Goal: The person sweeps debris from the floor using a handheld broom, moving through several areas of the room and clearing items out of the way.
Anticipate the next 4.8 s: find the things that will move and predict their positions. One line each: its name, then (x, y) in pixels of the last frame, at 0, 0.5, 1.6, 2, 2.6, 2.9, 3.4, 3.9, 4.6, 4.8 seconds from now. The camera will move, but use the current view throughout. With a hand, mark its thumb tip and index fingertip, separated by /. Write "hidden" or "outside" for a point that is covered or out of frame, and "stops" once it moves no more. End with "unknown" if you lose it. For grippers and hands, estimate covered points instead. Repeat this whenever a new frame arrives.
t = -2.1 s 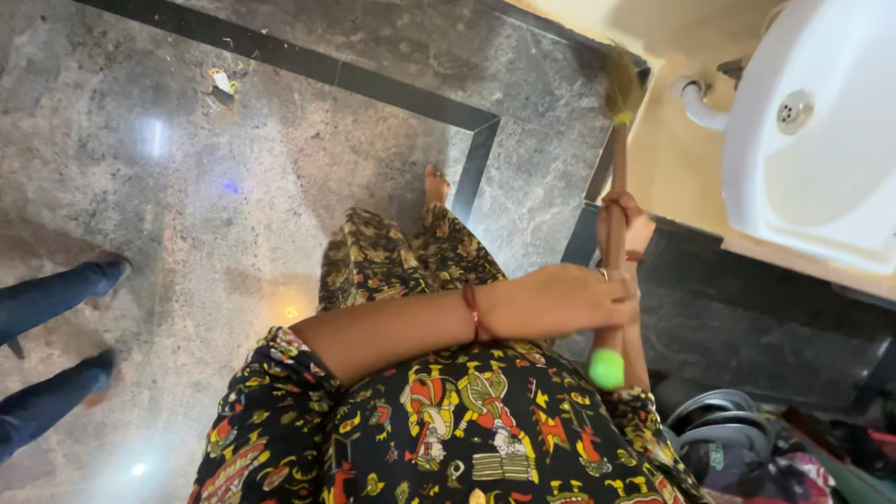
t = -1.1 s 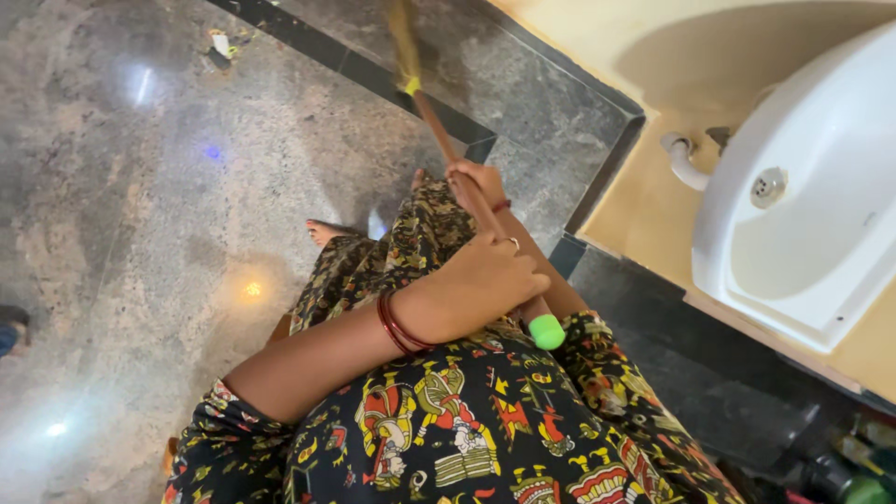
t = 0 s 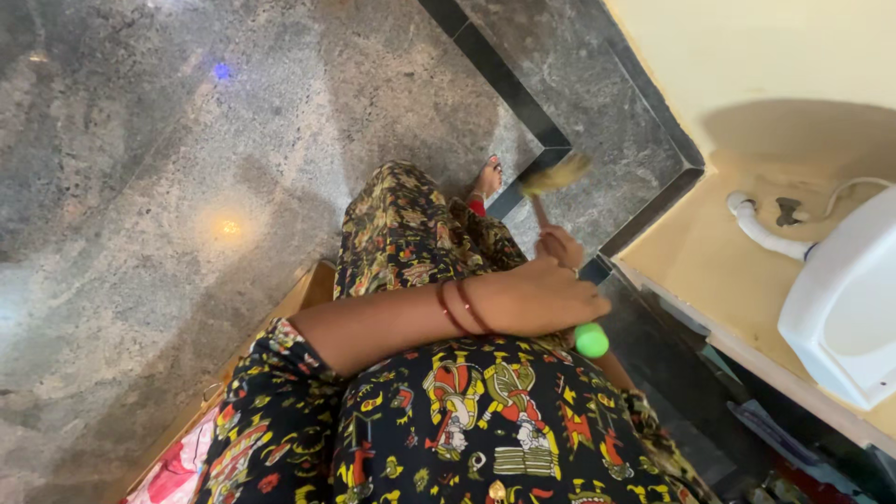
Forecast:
grass broom with brown handle and green cap: (542, 217) (431, 146) outside outside outside outside outside outside outside outside
left hand: (581, 312)/(591, 309) (472, 293)/(485, 278) (448, 247)/(464, 214) (362, 3)/outside outside outside outside outside outside outside
right hand: (540, 239)/(544, 230) (451, 174)/(452, 172) (362, 65)/(372, 50) outside outside outside outside outside outside outside

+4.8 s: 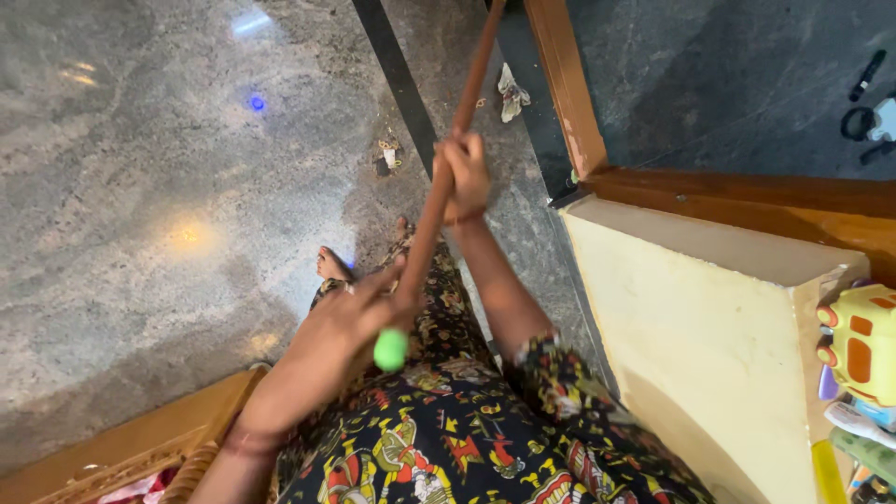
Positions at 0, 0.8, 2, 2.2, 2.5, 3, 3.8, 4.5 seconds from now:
grass broom with brown handle and green cap: (476, 73) (515, 186) (526, 245) (515, 231) (488, 229) (534, 255) (543, 288) (464, 345)
left hand: (384, 335)/(406, 301) (448, 324)/(482, 306) (455, 386)/(485, 369) (460, 397)/(483, 381) (454, 411)/(481, 405) (544, 456)/(583, 468) (508, 432)/(510, 430) outside
right hand: (447, 145)/(447, 140) (493, 214)/(494, 220) (493, 266)/(491, 264) (481, 261)/(482, 259) (462, 264)/(468, 266) (526, 313)/(518, 309) (495, 319)/(494, 316) (461, 385)/(456, 381)

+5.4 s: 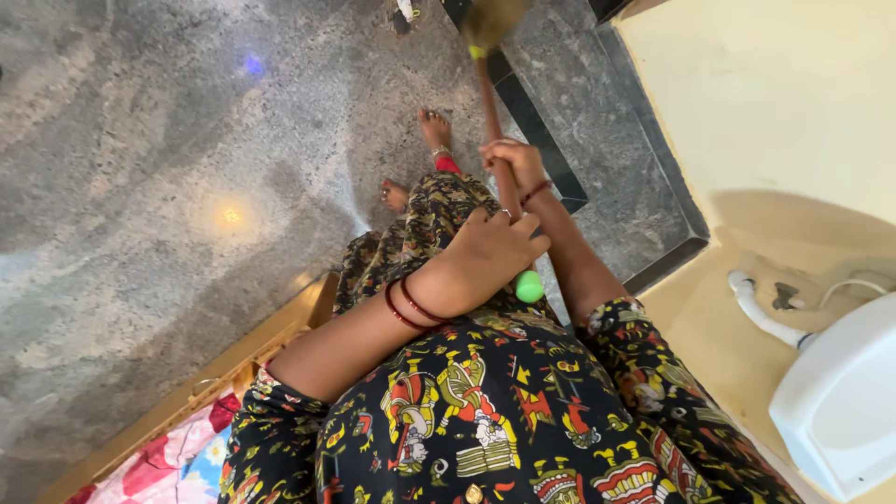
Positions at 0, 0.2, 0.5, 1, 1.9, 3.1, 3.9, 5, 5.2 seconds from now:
grass broom with brown handle and green cap: (489, 102) (445, 100) (439, 97) (512, 173) (486, 136) (609, 39) outside outside outside
left hand: (525, 261)/(532, 250) (528, 264)/(537, 253) (564, 335)/(581, 308) (554, 303)/(569, 297) (495, 357)/(530, 334) (672, 264)/(694, 235) (692, 94)/(722, 70) (762, 116)/(800, 86) (737, 46)/(794, 4)
right hand: (496, 151)/(486, 154) (472, 160)/(469, 160) (483, 175)/(487, 168) (535, 211)/(532, 198) (487, 209)/(487, 189) (542, 150)/(540, 130) (636, 54)/(630, 49) outside outside

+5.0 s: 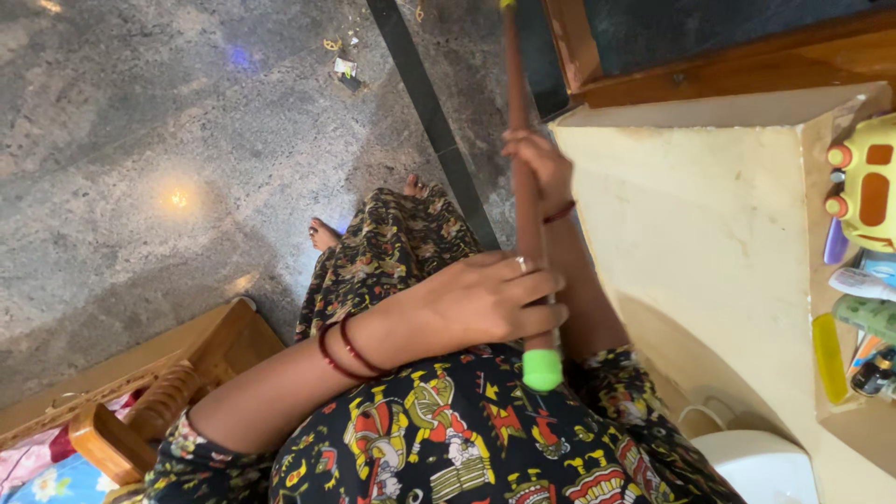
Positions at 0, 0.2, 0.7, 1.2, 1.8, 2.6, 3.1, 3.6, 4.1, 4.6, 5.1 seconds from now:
grass broom with brown handle and green cap: (514, 73) (530, 28) outside (434, 19) (467, 18) (464, 77) (478, 79) (542, 132) (466, 144) (446, 147) (525, 155)
crumpled white paper: hidden hidden outside outside (367, 47) stops
left hand: (522, 321)/(550, 307) (524, 251)/(565, 232) (488, 143)/(513, 124) (506, 213)/(522, 191) (596, 289)/(618, 277) (539, 255)/(561, 249) (594, 325)/(631, 328) (561, 276)/(583, 276) (547, 328)/(562, 321) (536, 393)/(546, 376) (530, 296)/(549, 277)
right hand: (516, 161)/(510, 147) (530, 104)/(524, 95) (492, 41)/(491, 50) (467, 110)/(463, 112) (518, 122)/(514, 125) (492, 139)/(490, 149) (532, 172)/(525, 167) (545, 166)/(549, 165) (491, 196)/(493, 197) (493, 220)/(496, 222) (535, 174)/(539, 174)

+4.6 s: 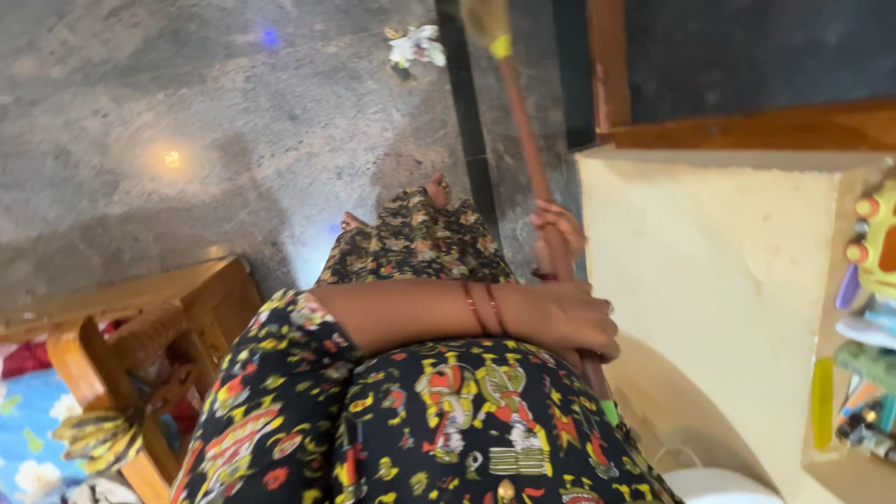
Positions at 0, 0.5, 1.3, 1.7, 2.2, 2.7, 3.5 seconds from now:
grass broom with brown handle and green cap: (522, 126) (583, 156) (465, 160) (471, 164) (495, 220) (447, 241) (409, 330)
crumpled white paper: (420, 45) (420, 45) (406, 47) (396, 47) stops
left hand: (575, 370)/(589, 355) (571, 284)/(593, 270) (563, 369)/(580, 340) (547, 411)/(564, 398) (537, 372)/(553, 361) (535, 400)/(573, 360) (532, 376)/(519, 335)
right hand: (537, 214)/(541, 215) (577, 184)/(582, 184) (499, 208)/(507, 208) (512, 252)/(519, 258) (514, 261)/(527, 255) (493, 257)/(491, 245) (444, 300)/(433, 299)

